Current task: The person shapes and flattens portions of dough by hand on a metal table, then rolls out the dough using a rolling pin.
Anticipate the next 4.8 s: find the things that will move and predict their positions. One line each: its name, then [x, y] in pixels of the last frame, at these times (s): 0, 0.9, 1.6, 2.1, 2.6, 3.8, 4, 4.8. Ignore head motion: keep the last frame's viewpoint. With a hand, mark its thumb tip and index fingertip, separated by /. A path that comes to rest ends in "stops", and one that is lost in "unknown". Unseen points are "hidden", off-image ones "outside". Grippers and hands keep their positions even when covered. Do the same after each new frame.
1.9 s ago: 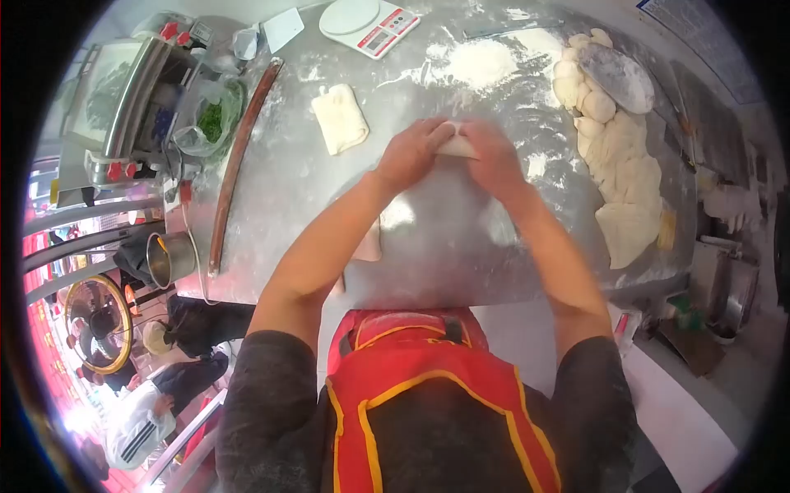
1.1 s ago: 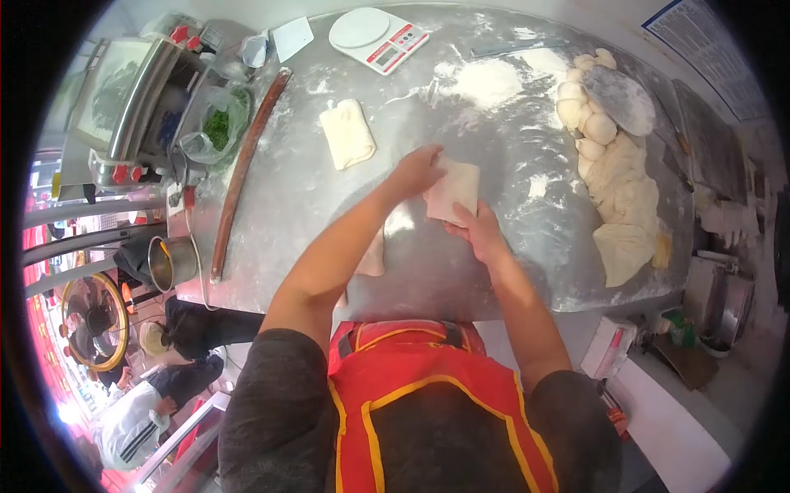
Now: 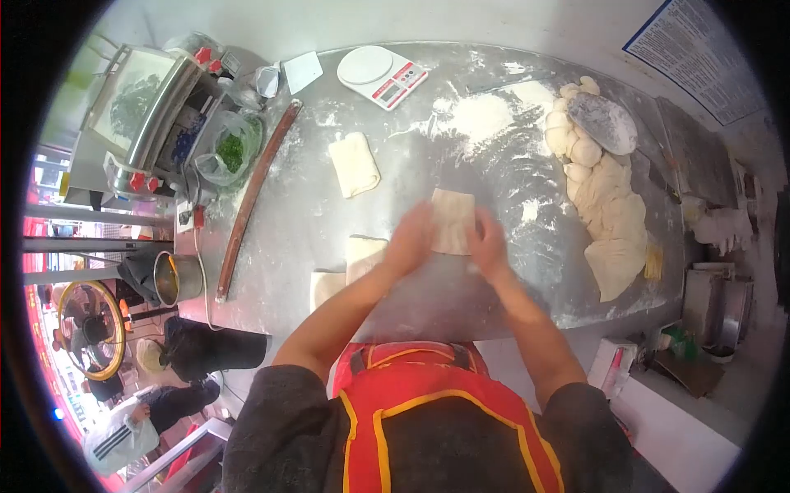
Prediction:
folded dough portion: [452, 222] [449, 224] [525, 227] [524, 236] [521, 238] [468, 196] [441, 201] [442, 203]
left hand: [433, 230]/[429, 206] [431, 223]/[431, 205] [502, 220]/[493, 211] [518, 217]/[517, 206] [517, 253]/[523, 231] [468, 194]/[448, 178] [432, 205]/[414, 186] [441, 204]/[424, 183]
right hand: [463, 230]/[478, 207] [467, 206]/[472, 193] [530, 246]/[529, 249] [537, 224]/[539, 214] [529, 255]/[532, 236] [489, 189]/[483, 187] [505, 146]/[511, 132] [537, 215]/[541, 204]

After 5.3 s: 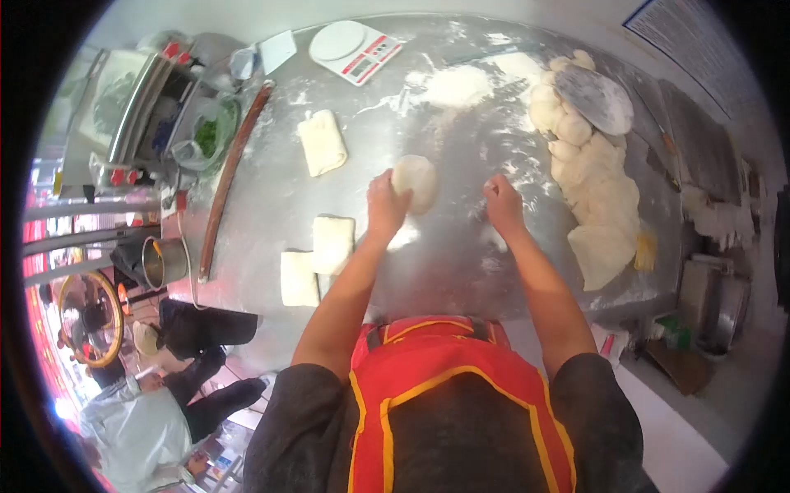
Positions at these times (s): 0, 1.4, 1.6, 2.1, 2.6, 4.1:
folded dough portion: [413, 184] [417, 176] [417, 177] [413, 184] [424, 180] [435, 204]
left hand: [408, 194]/[389, 171] [431, 181]/[404, 152] [432, 185]/[404, 153] [427, 201]/[391, 170] [435, 185]/[424, 157] [425, 193]/[422, 175]
right hand: [486, 189]/[489, 185] [427, 168]/[428, 161] [424, 171]/[428, 161] [402, 177]/[408, 165] [433, 155]/[433, 163] [431, 195]/[442, 181]

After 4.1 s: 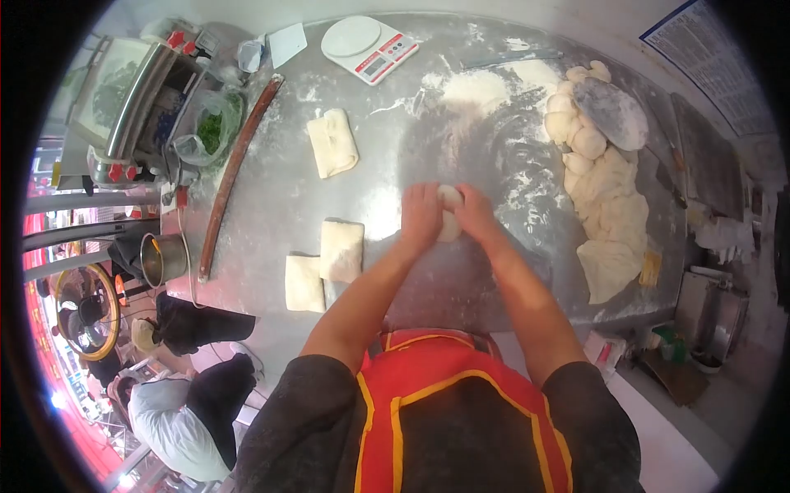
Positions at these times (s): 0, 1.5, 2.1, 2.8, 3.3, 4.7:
folded dough portion: [447, 212] [455, 166] [544, 170] stops
folded dough portion: [332, 143] [332, 143] [331, 138] [408, 111] [432, 199] [438, 213]
left hand: [438, 201]/[435, 182] [466, 167]/[467, 145] [330, 144]/[307, 137] [397, 113]/[386, 109] [429, 197]/[421, 167] [431, 234]/[428, 202]
right hand: [445, 204]/[455, 189] [475, 182]/[475, 177] [489, 160]/[495, 142] [413, 103]/[421, 92] [434, 193]/[443, 164] [426, 219]/[432, 202]

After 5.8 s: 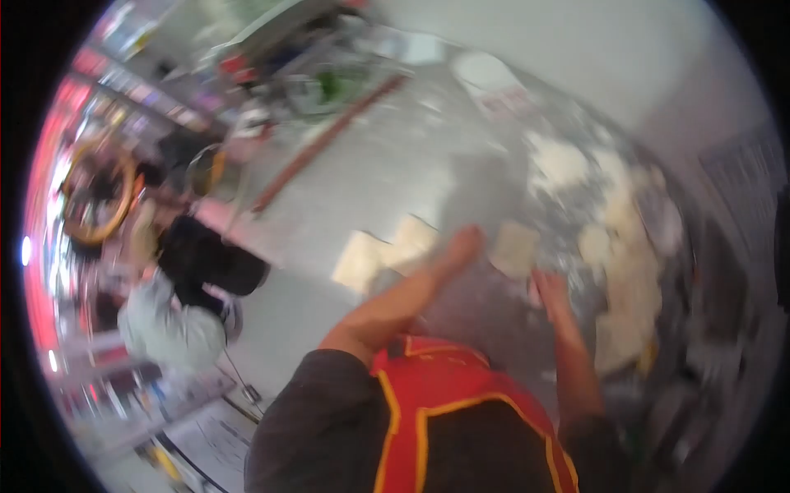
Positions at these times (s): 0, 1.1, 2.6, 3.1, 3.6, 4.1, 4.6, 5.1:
folded dough portion: [513, 249] [515, 257] [514, 234] [503, 239] [511, 251] [582, 307] stops
folded dough portion: [411, 243] [411, 243] [411, 243] [411, 243] [411, 243] [420, 253] [465, 233] [487, 229]
left hand: [480, 238]/[477, 231] [512, 246]/[510, 236] [530, 243]/[533, 217] [502, 232]/[492, 214] [475, 236]/[472, 219] [429, 249]/[422, 233] [472, 218]/[471, 211] [493, 228]/[496, 201]
right hand: [532, 276]/[535, 282] [521, 272]/[525, 254] [548, 235]/[526, 241] [521, 216]/[518, 220] [498, 251]/[507, 231] [558, 207]/[577, 198] [514, 256]/[521, 233] [489, 220]/[503, 199]

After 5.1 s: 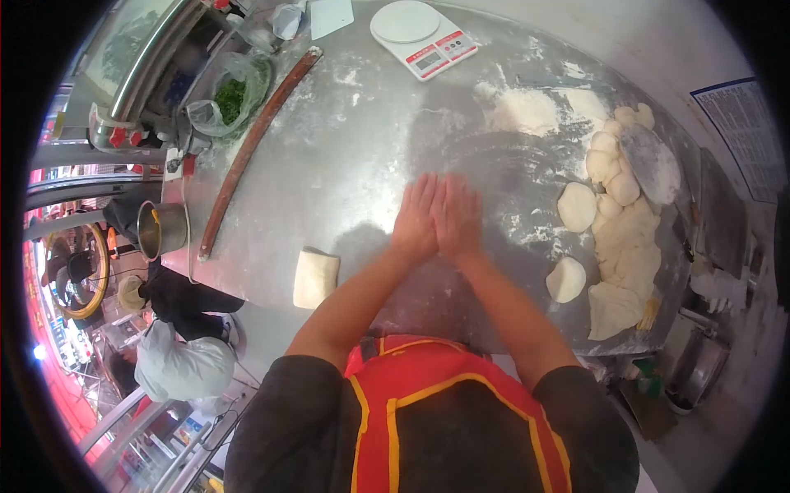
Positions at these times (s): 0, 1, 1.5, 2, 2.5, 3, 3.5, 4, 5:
folded dough portion: [438, 217] [466, 222] [464, 232] [446, 236] [459, 232] [460, 257] [457, 246] [441, 219] [431, 212]
left hand: [446, 214]/[443, 182] [443, 204]/[439, 193] [450, 251]/[458, 220] [409, 245]/[405, 230] [417, 222]/[411, 208] [447, 271]/[458, 247] [436, 231]/[434, 221] [444, 233]/[445, 202] [407, 201]/[391, 177]
right hand: [437, 208]/[450, 179] [495, 212]/[502, 200] [456, 253]/[468, 225] [436, 226]/[435, 208] [486, 234]/[500, 229] [461, 274]/[464, 249] [491, 270]/[495, 257] [502, 231]/[483, 226] [471, 184]/[477, 168]

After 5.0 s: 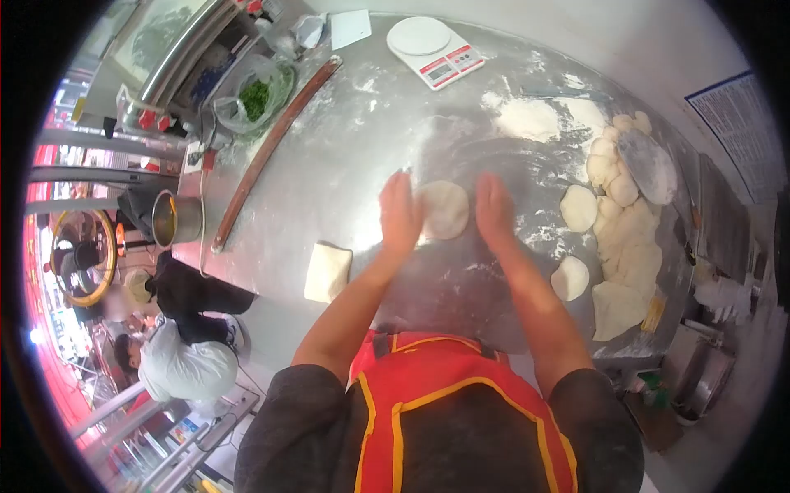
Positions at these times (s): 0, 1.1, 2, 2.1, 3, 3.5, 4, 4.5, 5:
folded dough portion: [442, 210] [400, 134] [393, 112] stops
folded dough portion: [327, 272] [327, 272] [427, 214] [434, 213] [425, 210] [421, 223] [419, 220] [396, 236] [437, 221]
left hand: [420, 198]/[406, 174] [308, 264]/[293, 255] [411, 215]/[396, 194] [423, 213]/[413, 185] [404, 215]/[425, 215] [418, 194]/[415, 186] [418, 241]/[426, 222] [376, 261]/[372, 253] [421, 200]/[415, 191]
right hand: [478, 183]/[485, 169] [401, 150]/[404, 118] [469, 213]/[475, 188] [449, 206]/[455, 179] [426, 231]/[435, 213] [434, 196]/[440, 181] [421, 245]/[418, 227] [395, 214]/[401, 193] [443, 199]/[453, 185]

